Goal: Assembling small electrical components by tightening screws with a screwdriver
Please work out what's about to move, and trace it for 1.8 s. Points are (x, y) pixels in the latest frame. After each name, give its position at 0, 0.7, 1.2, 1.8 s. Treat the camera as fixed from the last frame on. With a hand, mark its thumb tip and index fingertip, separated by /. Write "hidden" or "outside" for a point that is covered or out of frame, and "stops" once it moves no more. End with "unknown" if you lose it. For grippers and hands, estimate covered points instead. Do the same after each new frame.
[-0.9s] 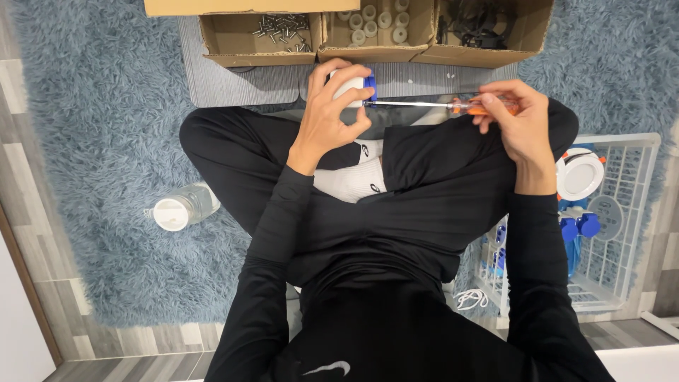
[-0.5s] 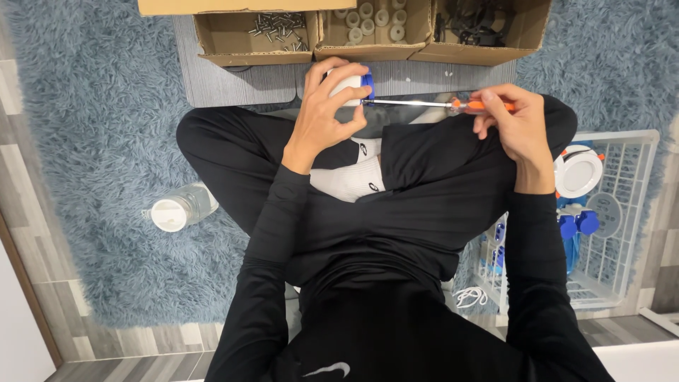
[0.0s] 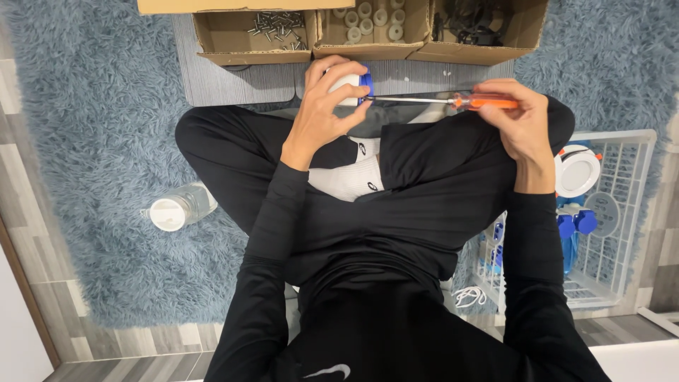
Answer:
right hand: (479, 110)/(480, 90) (481, 102)/(478, 95) (484, 107)/(481, 101) (486, 94)/(474, 104)

